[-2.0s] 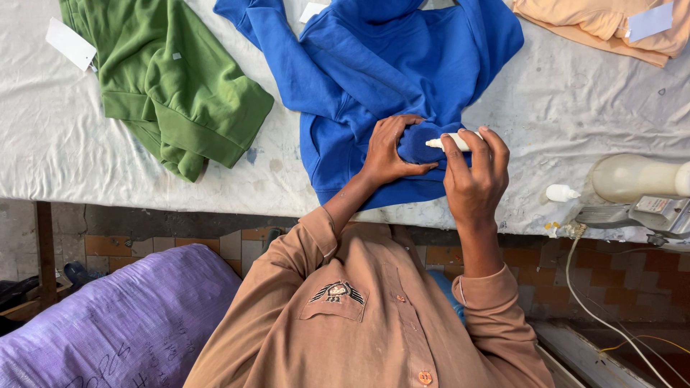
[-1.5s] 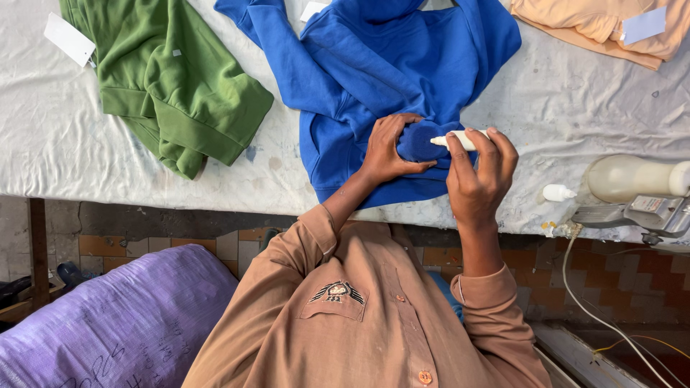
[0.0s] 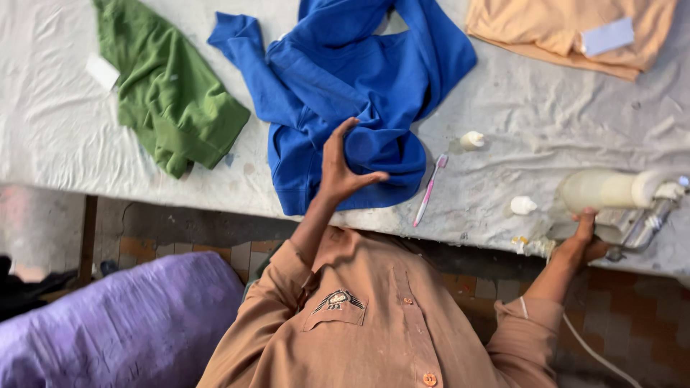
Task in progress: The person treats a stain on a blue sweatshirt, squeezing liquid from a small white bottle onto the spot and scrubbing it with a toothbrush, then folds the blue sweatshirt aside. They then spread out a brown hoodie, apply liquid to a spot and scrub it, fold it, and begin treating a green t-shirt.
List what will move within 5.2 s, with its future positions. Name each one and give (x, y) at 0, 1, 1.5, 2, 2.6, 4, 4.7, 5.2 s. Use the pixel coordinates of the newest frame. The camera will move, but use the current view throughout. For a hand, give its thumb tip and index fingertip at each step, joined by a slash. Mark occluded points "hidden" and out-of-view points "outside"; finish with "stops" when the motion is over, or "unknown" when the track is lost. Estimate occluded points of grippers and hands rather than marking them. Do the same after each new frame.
blue hooded sweatshirt: (350, 92) (349, 91) (347, 92) (347, 92) (346, 92) (340, 89) (323, 66) (353, 104)
spray gun with plastic tank: (623, 207) (440, 261) (434, 254) (436, 256) (470, 254) (622, 208) stops
left hand: (386, 172)/(350, 120) (386, 160)/(383, 122) (387, 159)/(384, 122) (386, 159)/(383, 120) (385, 157)/(380, 118) (369, 178)/(358, 177) (375, 133)/(385, 112) (369, 244)/(391, 242)
right hand: (589, 204)/(605, 202) (426, 284)/(453, 251) (419, 277)/(445, 246) (422, 279)/(448, 247) (454, 273)/(476, 258) (439, 233)/(433, 227) (364, 163)/(397, 143) (461, 208)/(519, 214)

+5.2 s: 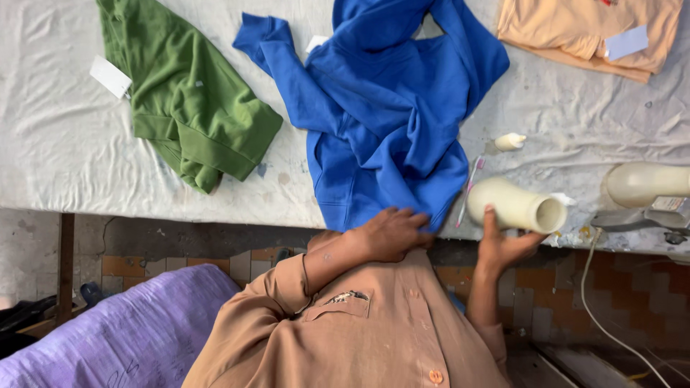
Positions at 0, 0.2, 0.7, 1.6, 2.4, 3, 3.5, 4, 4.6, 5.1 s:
blue hooded sweatshirt: (388, 108) (383, 119) (385, 132) (361, 138) (358, 119) (382, 113) (389, 112) (393, 110) (376, 124) (377, 129)
cream open-necked plastic bottle: (515, 207) (539, 189) (548, 183) stops
left hand: (410, 247)/(432, 244) (389, 216)/(407, 207) (312, 104)/(309, 96) (370, 206)/(373, 172) (367, 159)/(368, 138) (435, 183)/(449, 163) (446, 179)/(447, 174) (457, 176)/(480, 170) (417, 200)/(405, 194) (418, 204)/(411, 197)
right hand: (490, 206)/(546, 208) (519, 186)/(580, 199) (476, 207)/(497, 203) (382, 213)/(396, 189) (382, 162)/(389, 160) (473, 190)/(466, 172) (469, 183)/(461, 174) (469, 191)/(460, 201) (449, 206)/(444, 223) (459, 214)/(452, 231)

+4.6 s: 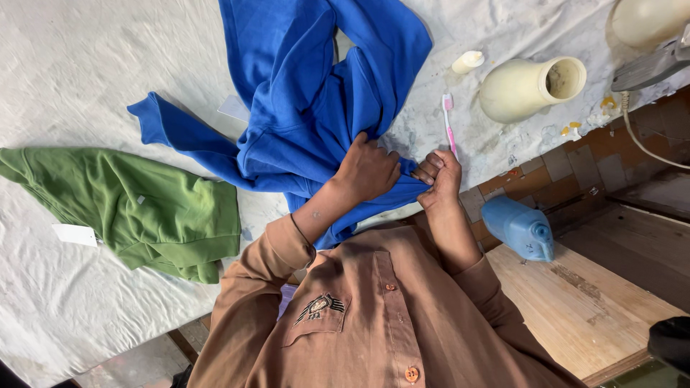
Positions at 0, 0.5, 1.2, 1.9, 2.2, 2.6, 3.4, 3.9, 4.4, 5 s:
blue hooded sweatshirt: (318, 113) (321, 119) (317, 124) (305, 157) (313, 146) (316, 151) (306, 125) (298, 107) (317, 124) (301, 114)
left hand: (400, 167)/(387, 166) (403, 172)/(393, 168) (295, 151)/(292, 150) (251, 261)/(232, 239) (296, 264)/(271, 244) (268, 289)/(233, 278) unknown
right hand: (439, 147)/(443, 167) (453, 151)/(454, 173) (403, 205)/(406, 176) (453, 245)/(441, 207) (448, 226)/(432, 204) (447, 241)/(427, 228) unknown

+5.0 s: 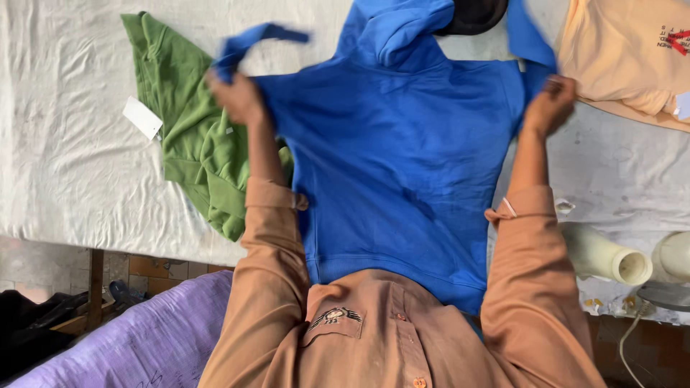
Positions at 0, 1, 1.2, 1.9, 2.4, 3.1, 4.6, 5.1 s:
blue hooded sweatshirt: (394, 156) (414, 152) (389, 154) (394, 152) (393, 160) (398, 181) (392, 191) (392, 171)
left hand: (242, 63)/(214, 67) (395, 47)/(440, 55) (322, 76)/(374, 77) (329, 93)/(334, 88) (313, 225)/(294, 223) (323, 252)/(311, 254) (371, 265)/(340, 210) (365, 256)/(340, 211)
right hand: (553, 70)/(552, 71) (537, 131)/(551, 87) (408, 168)/(414, 120) (494, 150)/(490, 122) (471, 237)/(508, 228) (483, 252)/(501, 252) (373, 273)/(375, 244) (433, 190)/(444, 172)

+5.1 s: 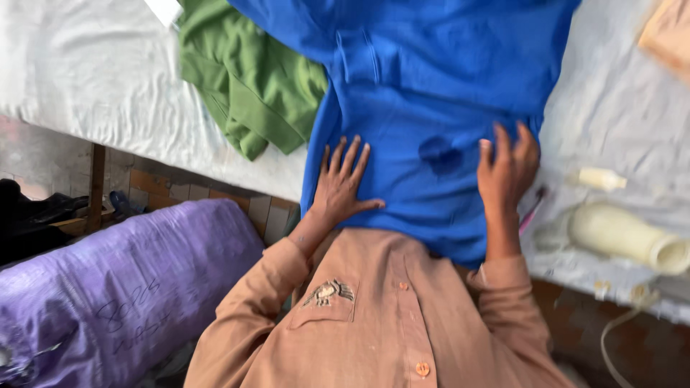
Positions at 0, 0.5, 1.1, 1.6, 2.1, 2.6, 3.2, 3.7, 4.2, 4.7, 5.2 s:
blue hooded sweatshirt: (431, 113) (424, 90) (428, 88) (430, 94) (429, 99) (434, 86) (435, 83) (426, 102) (443, 103) (447, 101) (437, 116)
left hand: (382, 200)/(365, 148) outside (376, 81)/(367, 74) (346, 74)/(342, 38) (353, 27)/outside (445, 59)/(445, 29) (368, 49)/(386, 27) (356, 12)/outside (381, 2)/outside (323, 186)/(304, 172) (313, 197)/(308, 183)
right hand: (471, 141)/(489, 123) (385, 77)/(393, 60) (587, 39)/(520, 31) (470, 83)/(472, 81) (498, 75)/(512, 70) (403, 138)/(407, 128) (418, 138)/(422, 113) (524, 64)/(559, 60) (542, 86)/(579, 85) (509, 175)/(556, 143) (504, 67)/(518, 26)

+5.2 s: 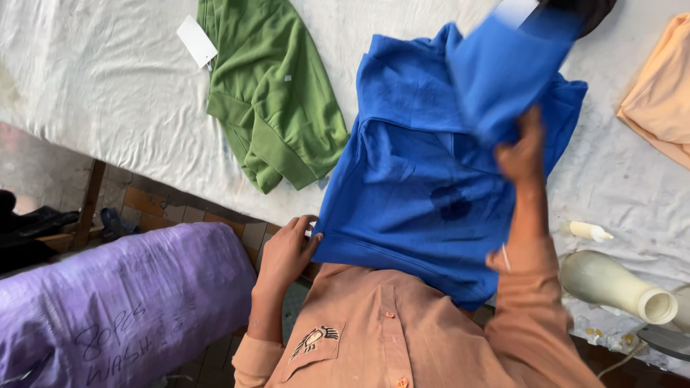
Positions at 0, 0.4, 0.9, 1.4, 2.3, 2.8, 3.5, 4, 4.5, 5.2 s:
blue hooded sweatshirt: (442, 167) (449, 168) (446, 172) (472, 167) (469, 107) (617, 68) outside outside outside outside
dark brown hoodie: (593, 15) (593, 15) (593, 15) (593, 15) (593, 15) (593, 15) (593, 15) outside (506, 26) (450, 141)
left hand: (321, 233)/(317, 220) (398, 171)/(392, 141) (350, 195)/(334, 171) (323, 141)/(329, 150) (378, 76)/(338, 53) outside (615, 39)/outside (517, 44)/(520, 37) (329, 168)/(307, 136) (426, 159)/(416, 132)
right hand: (502, 129)/(514, 96) (487, 136)/(514, 115) (483, 261)/(517, 258) (579, 223)/(573, 224) (530, 132)/(577, 133) outside outside outside (476, 91)/(484, 65) (396, 253)/(415, 208)

